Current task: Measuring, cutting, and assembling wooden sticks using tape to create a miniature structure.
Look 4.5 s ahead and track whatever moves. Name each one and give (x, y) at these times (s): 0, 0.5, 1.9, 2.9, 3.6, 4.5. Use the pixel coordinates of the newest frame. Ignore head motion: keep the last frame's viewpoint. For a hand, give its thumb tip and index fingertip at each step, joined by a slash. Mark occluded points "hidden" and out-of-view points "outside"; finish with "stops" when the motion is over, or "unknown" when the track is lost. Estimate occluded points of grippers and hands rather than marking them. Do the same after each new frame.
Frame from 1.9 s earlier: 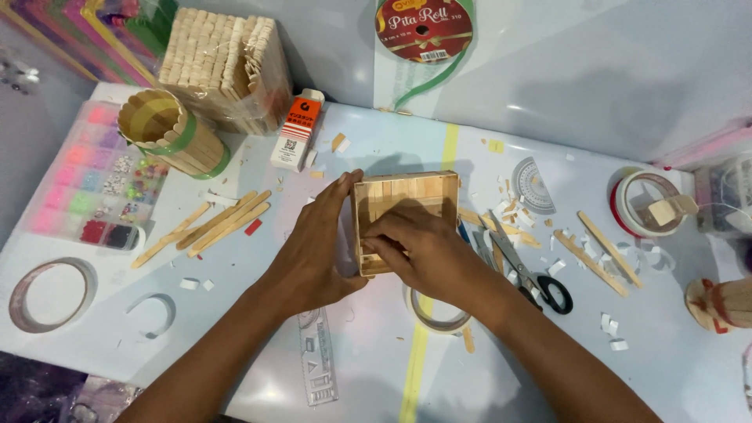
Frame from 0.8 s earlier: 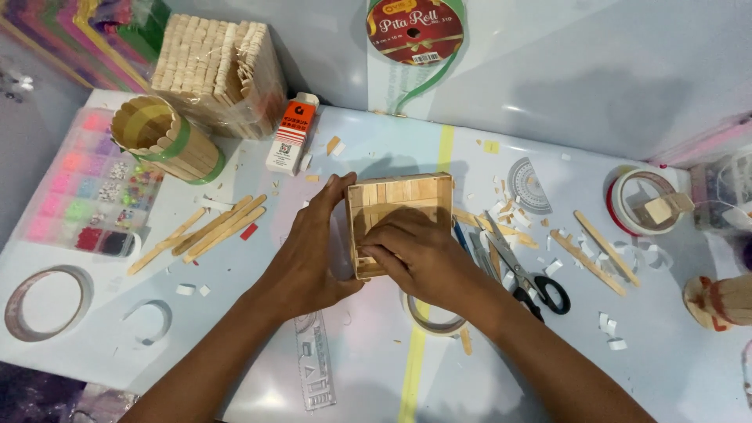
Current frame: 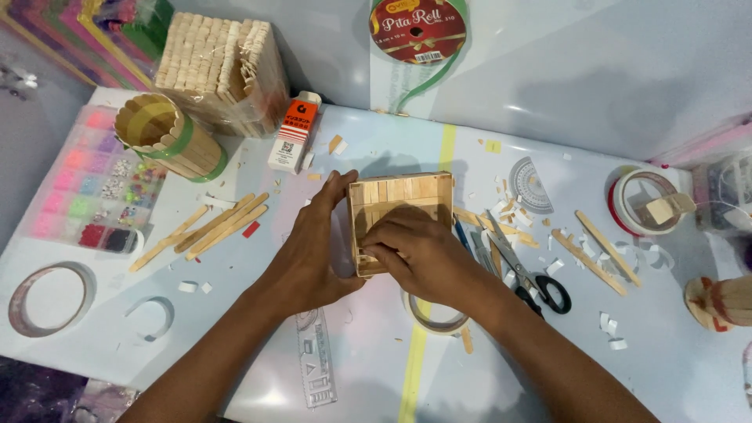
right hand: (371, 246)/(363, 249) (369, 249)/(362, 250) (363, 261)/(356, 254) (362, 249)/(362, 250) stops

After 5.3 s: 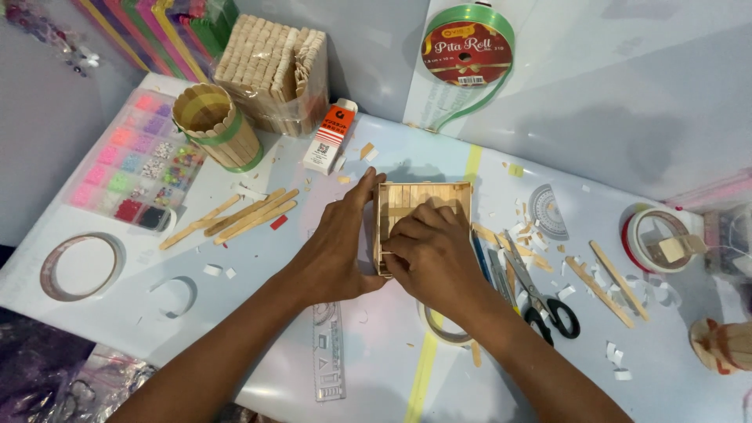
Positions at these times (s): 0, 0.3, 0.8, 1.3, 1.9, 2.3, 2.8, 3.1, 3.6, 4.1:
square popsicle-stick box: (424, 224) (424, 224) (425, 224) (424, 225) (411, 217) (410, 234) (410, 249) stops
black-handled scissors: (532, 293) (532, 293) (532, 293) (532, 293) (532, 293) (532, 293) (532, 293) (532, 293) (538, 264) (553, 274)
white tape roll: (450, 316) (450, 316) (450, 316) (450, 316) (450, 316) (450, 316) (450, 316) (450, 316) (466, 307) (486, 305)
yellow utility knife: (502, 286) (502, 286) (502, 286) (502, 286) (502, 286) (502, 286) (502, 286) (502, 286) (502, 286) (613, 348)
left hand: (383, 277)/(373, 171) (383, 276)/(371, 171) (382, 278)/(372, 171) (386, 280)/(372, 168) (390, 281)/(359, 167) (396, 304)/(357, 191) (392, 332)/(349, 214) (391, 316)/(379, 217) (445, 357)/(463, 332) (457, 333)/(456, 337)
right hand: (385, 251)/(387, 251) (387, 253)/(387, 249) (384, 254)/(386, 255) (387, 253)/(389, 251) (515, 241)/(508, 230) (505, 302)/(514, 306) (604, 287)/(601, 281) (600, 272)/(600, 278) (516, 294)/(523, 299) (518, 291)/(523, 280)

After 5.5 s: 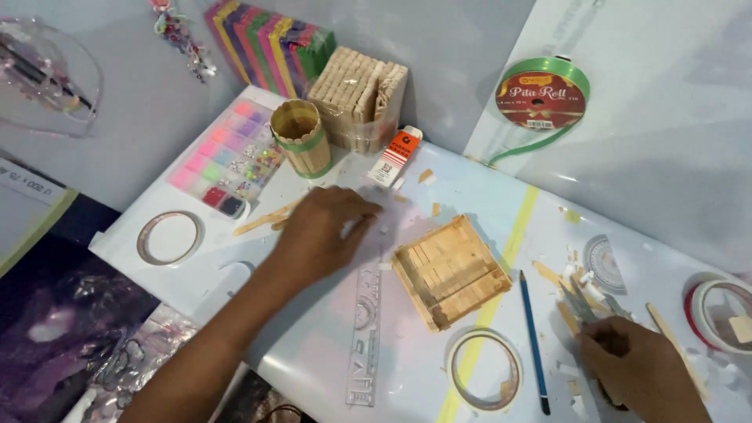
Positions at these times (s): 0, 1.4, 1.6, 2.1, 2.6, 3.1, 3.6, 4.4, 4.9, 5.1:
black-handled scissors: (591, 320) (618, 335) (618, 335) (618, 335) (618, 335) (618, 335) (618, 335) (618, 335) (637, 309) (629, 305)
yellow utility knife: (620, 313) (625, 328) stops
flat wooden craft stick: hidden (427, 241) (451, 250) (442, 254) (449, 266) (461, 265) (463, 241) (439, 219) (430, 219) (429, 218)
left hand: (368, 220)/(378, 212) (387, 218)/(392, 219) (350, 236)/(350, 242) (336, 243)/(340, 219) (404, 258)/(418, 255) (424, 266)/(436, 261) (456, 234)/(458, 237) (428, 225)/(439, 219) (427, 227)/(433, 221) (429, 226)/(433, 223)
right hand: (586, 339)/(581, 343) (468, 269)/(463, 260) (496, 258)/(499, 260) (484, 260)/(483, 262) (495, 266)/(486, 266) (504, 266)/(495, 270) (476, 244)/(464, 240) (557, 269)/(553, 262) (554, 305)/(567, 301) (577, 321)/(578, 308)

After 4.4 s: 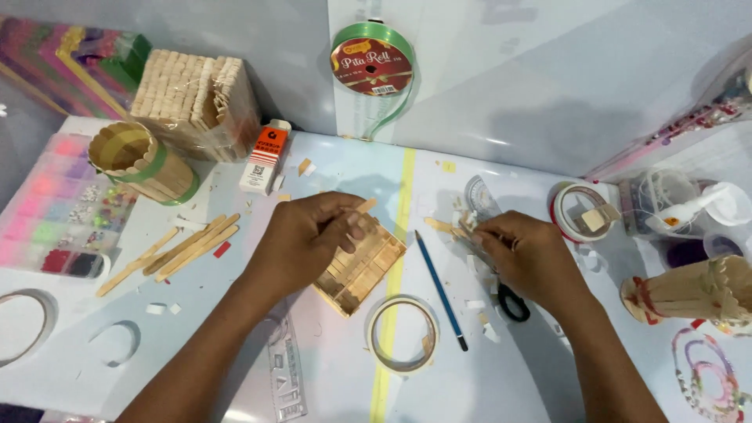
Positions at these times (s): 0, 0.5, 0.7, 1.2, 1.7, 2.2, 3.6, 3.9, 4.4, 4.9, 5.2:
black-handled scissors: (498, 286) (496, 269) (497, 267) (498, 264) (482, 274) (474, 277) (469, 269) (477, 267) (475, 255) (455, 265) (455, 265)
flat wooden craft stick: (360, 210) (353, 212) (351, 211) (360, 216) (408, 242) (440, 245) (440, 246) (440, 241) (421, 223) (432, 228) (431, 212)
left hand: (348, 219)/(361, 210) (350, 220)/(356, 213) (351, 219)/(357, 216) (362, 222)/(369, 221) (411, 243)/(420, 243) (445, 248)/(450, 249) (442, 249)/(448, 251) (438, 247)/(446, 243) (421, 227)/(427, 217) (399, 201)/(401, 188) (380, 208)/(387, 188)
right hand: (482, 235)/(478, 230) (488, 269)/(500, 263) (511, 280)/(511, 267) (509, 296)/(510, 265) (477, 311)/(476, 266) (464, 319)/(464, 272) (456, 308)/(458, 275) (463, 297)/(468, 265) (486, 289)/(488, 275) (430, 255)/(421, 239) (458, 221)/(442, 212)

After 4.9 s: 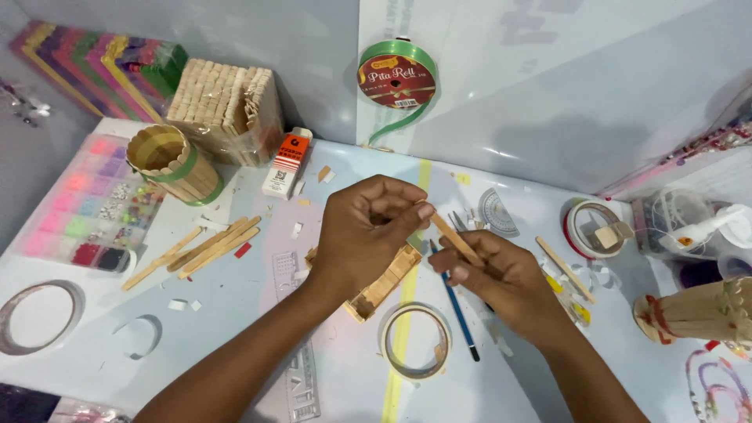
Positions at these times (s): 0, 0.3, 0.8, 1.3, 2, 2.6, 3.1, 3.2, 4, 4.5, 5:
square popsicle-stick box: (375, 276) (375, 276) (361, 284) (365, 266) (361, 273) (360, 276) (359, 278) (364, 280) (340, 278) (334, 243) (337, 242)
flat wooden craft stick: (454, 237) (452, 222) (486, 237) (456, 223) (366, 222) (357, 221) (357, 219) (357, 220) (397, 227) (376, 244) (376, 251)
left hand: (424, 209)/(426, 197) (404, 215)/(411, 196) (359, 233)/(358, 234) (320, 257)/(321, 237) (338, 234)/(380, 203) (346, 240)/(361, 219) (355, 243)/(356, 210) (352, 250)/(356, 214) (346, 240)/(362, 221) (363, 273)/(353, 280) (376, 272)/(373, 260)
right hand: (450, 263)/(440, 247) (478, 231)/(463, 222) (494, 241)/(492, 228) (469, 217)/(454, 213) (362, 227)/(362, 226) (357, 227)/(362, 230) (356, 226)/(363, 228) (355, 226)/(363, 228) (405, 220)/(393, 220) (378, 229)/(374, 235) (382, 242)/(379, 248)

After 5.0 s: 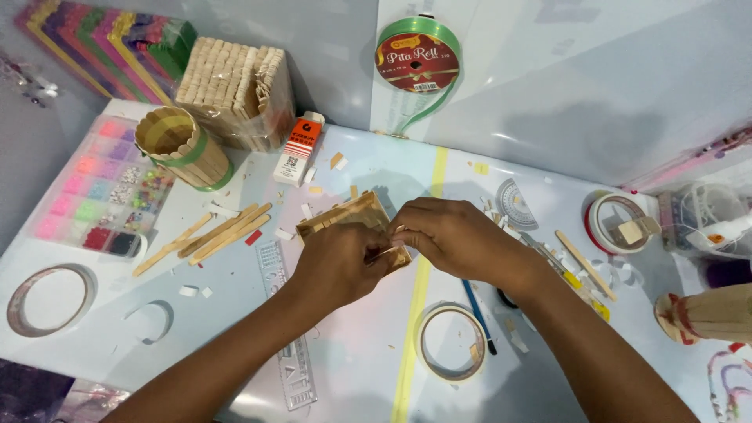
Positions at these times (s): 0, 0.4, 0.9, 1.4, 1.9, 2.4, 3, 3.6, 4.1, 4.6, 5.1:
blue pencil: (476, 307) (476, 307) (476, 307) (476, 307) (476, 307) (476, 307) (476, 307) (476, 307) (477, 286) (479, 272) (459, 265)
left hand: (389, 264)/(386, 251) (389, 265)/(391, 252) (393, 256)/(391, 257) (393, 262)/(390, 263) (401, 255)/(393, 252) (400, 254)/(385, 259) (400, 252)/(384, 264) (400, 254)/(382, 267) (398, 248)/(384, 265) (399, 249)/(383, 266) (401, 250)/(392, 263)
right hand: (397, 233)/(394, 239) (407, 231)/(396, 232) (407, 240)/(397, 236) (408, 241)/(404, 239) (404, 245)/(401, 241) (405, 242)/(398, 239) (409, 240)/(401, 234) (493, 218)/(486, 215) (459, 259)/(466, 257) (472, 238)/(453, 221) (409, 237)/(403, 226)

